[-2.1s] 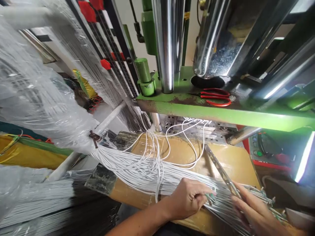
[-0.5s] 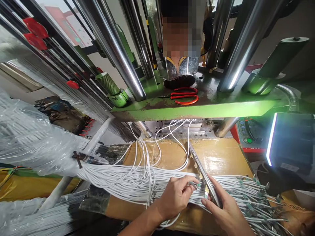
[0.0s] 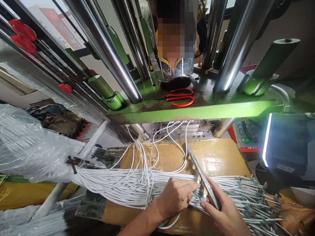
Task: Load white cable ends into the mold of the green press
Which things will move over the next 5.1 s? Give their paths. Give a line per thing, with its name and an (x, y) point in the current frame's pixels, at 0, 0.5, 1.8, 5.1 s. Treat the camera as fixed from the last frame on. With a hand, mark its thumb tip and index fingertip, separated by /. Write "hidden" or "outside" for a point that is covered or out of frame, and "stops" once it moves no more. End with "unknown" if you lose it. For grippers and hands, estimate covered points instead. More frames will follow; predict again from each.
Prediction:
long metal fixture bar: (202, 176) (202, 177) (203, 178) (179, 161)
small bunch of white cables: (188, 195) (188, 195) (181, 191) (185, 172)
left hand: (189, 193)/(202, 188) (190, 192)/(202, 188) (189, 176)/(195, 176) (178, 134)/(178, 138)

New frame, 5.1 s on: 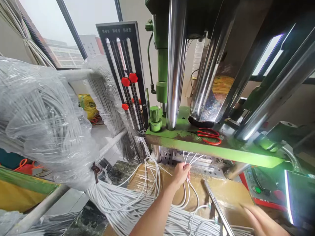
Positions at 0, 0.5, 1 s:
small bunch of white cables: (188, 164) (187, 162) (182, 157)
left hand: (193, 165)/(191, 169) (190, 161)/(191, 167) (178, 156)/(182, 164)

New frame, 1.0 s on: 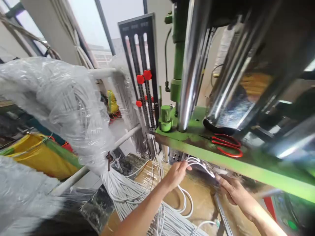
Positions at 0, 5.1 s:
long metal fixture bar: (223, 216) (216, 165)
long metal fixture bar: (209, 169) (248, 235)
small bunch of white cables: (202, 226) (198, 174)
left hand: (187, 162)/(191, 172) (200, 162)/(202, 167)
right hand: (217, 176)/(219, 184) (229, 175)/(219, 165)

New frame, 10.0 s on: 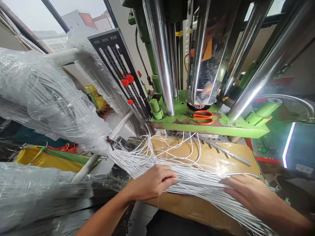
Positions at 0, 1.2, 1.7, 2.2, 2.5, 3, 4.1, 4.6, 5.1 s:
long metal fixture bar: (227, 152) (227, 152) (221, 150) (213, 167) (213, 168) (213, 167) (214, 169) stops
small bunch of white cables: hidden hidden (195, 188) (207, 196) (208, 196) (209, 195) (202, 187) stops
left hand: (180, 182)/(179, 188) (213, 212)/(209, 208) (207, 193)/(203, 191) (209, 197)/(219, 196) (209, 196)/(220, 196) (211, 196)/(221, 195) (211, 186)/(212, 187) (212, 187)/(207, 182) (203, 179)/(215, 180)
right hand: (224, 192)/(219, 191) (202, 197)/(190, 186) (239, 163)/(236, 160) (219, 187)/(216, 174) (218, 189)/(214, 173) (217, 189)/(214, 174) (212, 189)/(214, 174) (214, 188)/(215, 174) (215, 188)/(216, 176)

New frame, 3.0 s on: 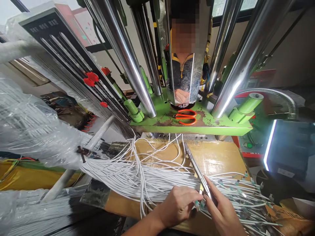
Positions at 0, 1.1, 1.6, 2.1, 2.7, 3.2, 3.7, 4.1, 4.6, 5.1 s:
long metal fixture bar: (198, 170) (198, 173) (199, 173) (200, 172) (204, 174) stops
small bunch of white cables: (194, 202) (186, 193) (183, 190) (184, 192) (181, 185) (183, 186) (182, 183) (185, 178) stops
left hand: (196, 203)/(206, 201) (196, 192)/(198, 193) (196, 194)/(191, 188) (188, 185)/(200, 185) (186, 169)/(188, 177) (190, 172)/(198, 172) (190, 164)/(189, 155) (188, 160)/(190, 161) (191, 159)/(196, 159) (190, 162)/(195, 160)
right hand: (203, 194)/(201, 176) (198, 195)/(202, 176) (200, 193)/(202, 176) (201, 193)/(203, 177) (205, 193)/(206, 177) stops

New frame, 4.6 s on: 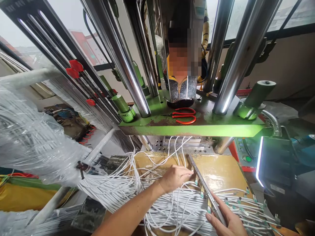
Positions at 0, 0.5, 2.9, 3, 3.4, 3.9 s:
long metal fixture bar: (206, 188) (206, 189) (207, 180) stops
small bunch of white cables: (176, 147) (176, 147) (174, 149) (174, 149) (171, 146) (172, 158)
left hand: (190, 175)/(196, 174) (190, 177)/(195, 175) (179, 147)/(179, 152) (178, 146)/(179, 151) (170, 143)/(176, 148) (170, 158)/(173, 165)
right hand: (207, 210)/(208, 191) (208, 213)/(209, 194) (195, 133)/(197, 130) (194, 127)/(195, 125) unknown

